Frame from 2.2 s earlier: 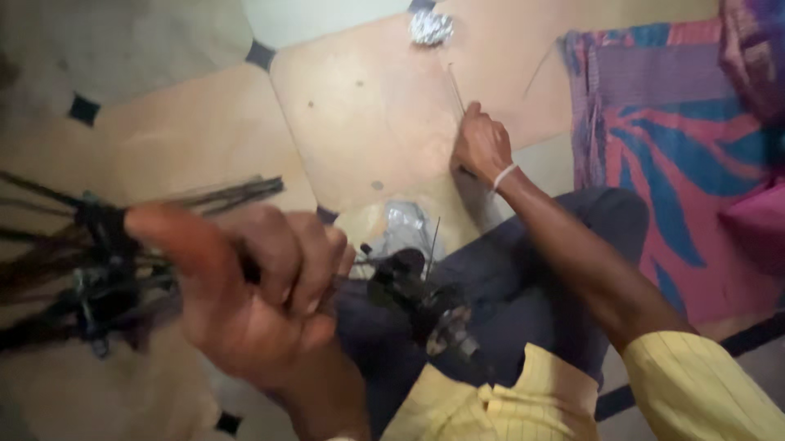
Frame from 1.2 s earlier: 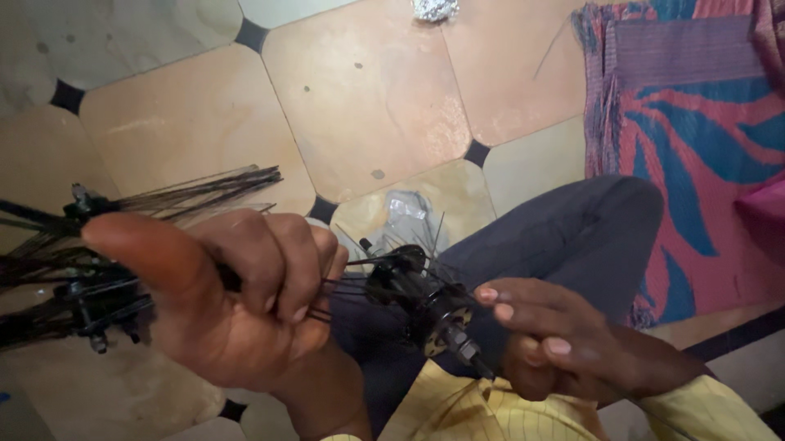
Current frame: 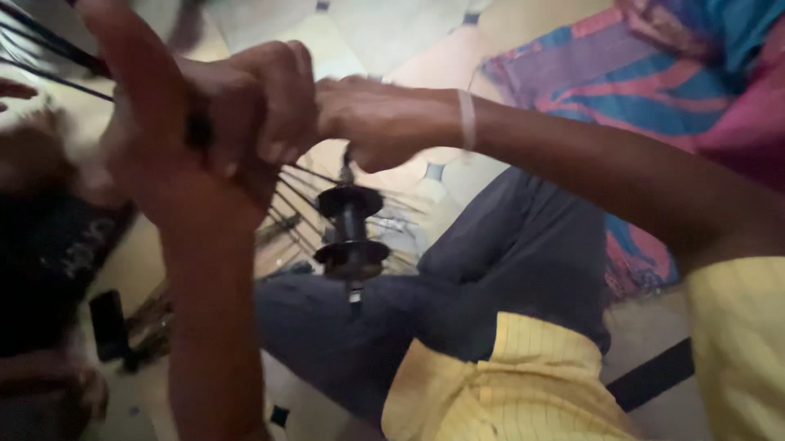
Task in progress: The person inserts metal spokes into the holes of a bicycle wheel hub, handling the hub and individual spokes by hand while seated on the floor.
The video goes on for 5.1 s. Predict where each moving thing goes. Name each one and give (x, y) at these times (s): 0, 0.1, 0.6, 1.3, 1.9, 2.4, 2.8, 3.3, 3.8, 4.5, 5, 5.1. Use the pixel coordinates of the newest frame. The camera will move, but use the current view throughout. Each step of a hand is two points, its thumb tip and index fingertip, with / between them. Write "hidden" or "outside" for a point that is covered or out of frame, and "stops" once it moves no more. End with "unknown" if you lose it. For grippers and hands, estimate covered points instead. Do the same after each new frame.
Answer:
black wheel hub with spokes: (351, 230) (367, 244) (371, 228) (380, 192) (403, 205) (406, 207) (416, 210) (414, 226) (421, 207) (335, 186) (287, 172) (294, 173)
left hand: (88, 78)/(221, 175) (83, 42)/(220, 186) outside/(332, 41) (274, 93)/(266, 117) (299, 113)/(288, 123) (323, 120)/(269, 106) (289, 153)/(246, 145) (334, 124)/(295, 123) (367, 54)/(287, 8) outside/(136, 8) outside outside/(159, 5)
right hand: (350, 141)/(297, 147) (344, 128)/(321, 139) (347, 69)/(310, 58) (381, 165)/(355, 164) (397, 88)/(375, 92) (390, 108)/(349, 83) (397, 170)/(376, 165) (432, 33)/(414, 20) (489, 15)/outside (367, 194)/(376, 170) (391, 200)/(381, 160) (449, 187)/(398, 163)

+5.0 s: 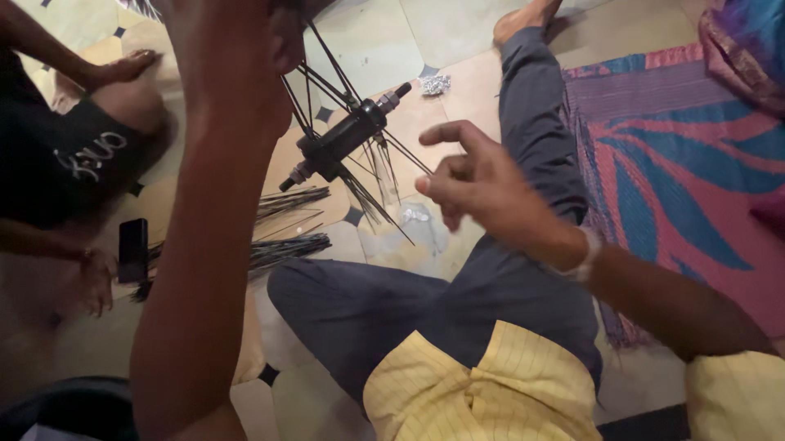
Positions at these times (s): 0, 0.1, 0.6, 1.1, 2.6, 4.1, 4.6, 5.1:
black wheel hub with spokes: (342, 138) (346, 138) (353, 134) (355, 125) (347, 132) (337, 160) (367, 136) (344, 135)
left hand: outside outside/(287, 3) outside outside outside/(302, 2) (313, 8)/(314, 31) outside/(242, 28) outside/(273, 43)
right hand: (421, 185)/(421, 155) (459, 154)/(426, 141) (424, 116)/(437, 86) (370, 189)/(380, 183) (377, 185)/(384, 175) (410, 49)/(433, 18) (390, 185)/(399, 183) (448, 134)/(415, 145)

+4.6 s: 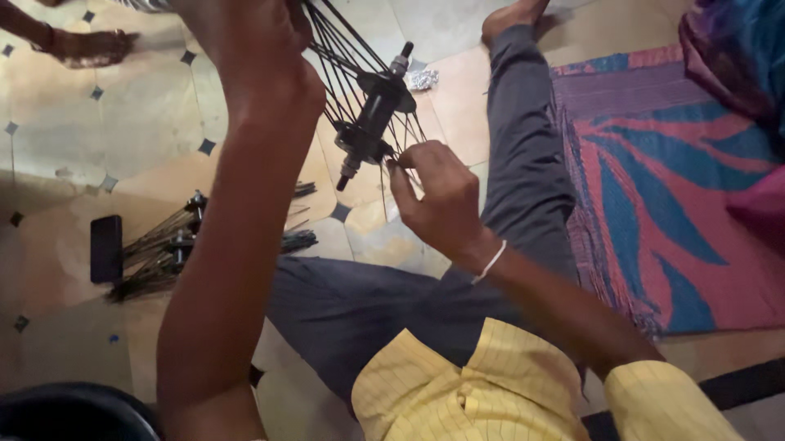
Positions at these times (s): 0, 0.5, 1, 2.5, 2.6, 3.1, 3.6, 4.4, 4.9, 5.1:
black wheel hub with spokes: (374, 116) (351, 114) (414, 146) hidden hidden (357, 99) (368, 77) (406, 87) (369, 91) (367, 87)
left hand: outside outside/(282, 14) outside/(363, 1) unknown
right hand: (394, 168)/(405, 166) (467, 108)/(428, 123) outside/(391, 10) (375, 84)/(394, 89) (385, 95)/(401, 94) unknown

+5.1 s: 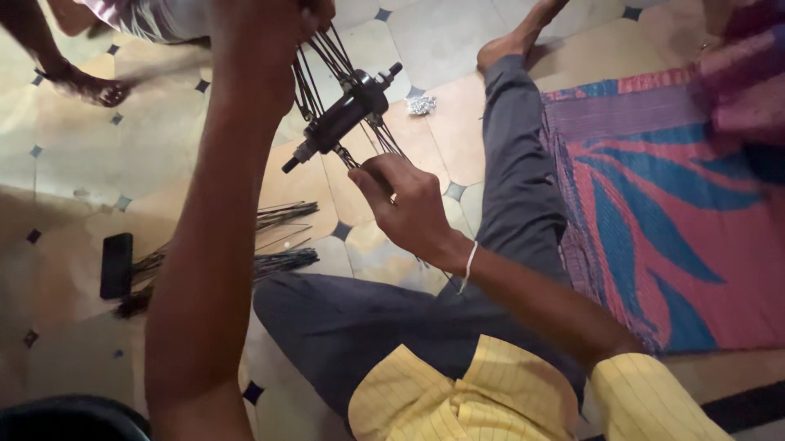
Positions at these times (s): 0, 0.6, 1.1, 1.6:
black wheel hub with spokes: (343, 115) (333, 123) (402, 145) (323, 149)
left hand: outside/(318, 10) outside/(292, 4) (402, 17)/(360, 21) outside/(261, 20)
right hand: (354, 176)/(364, 168) (368, 195)/(373, 176) outside (376, 203)/(308, 194)

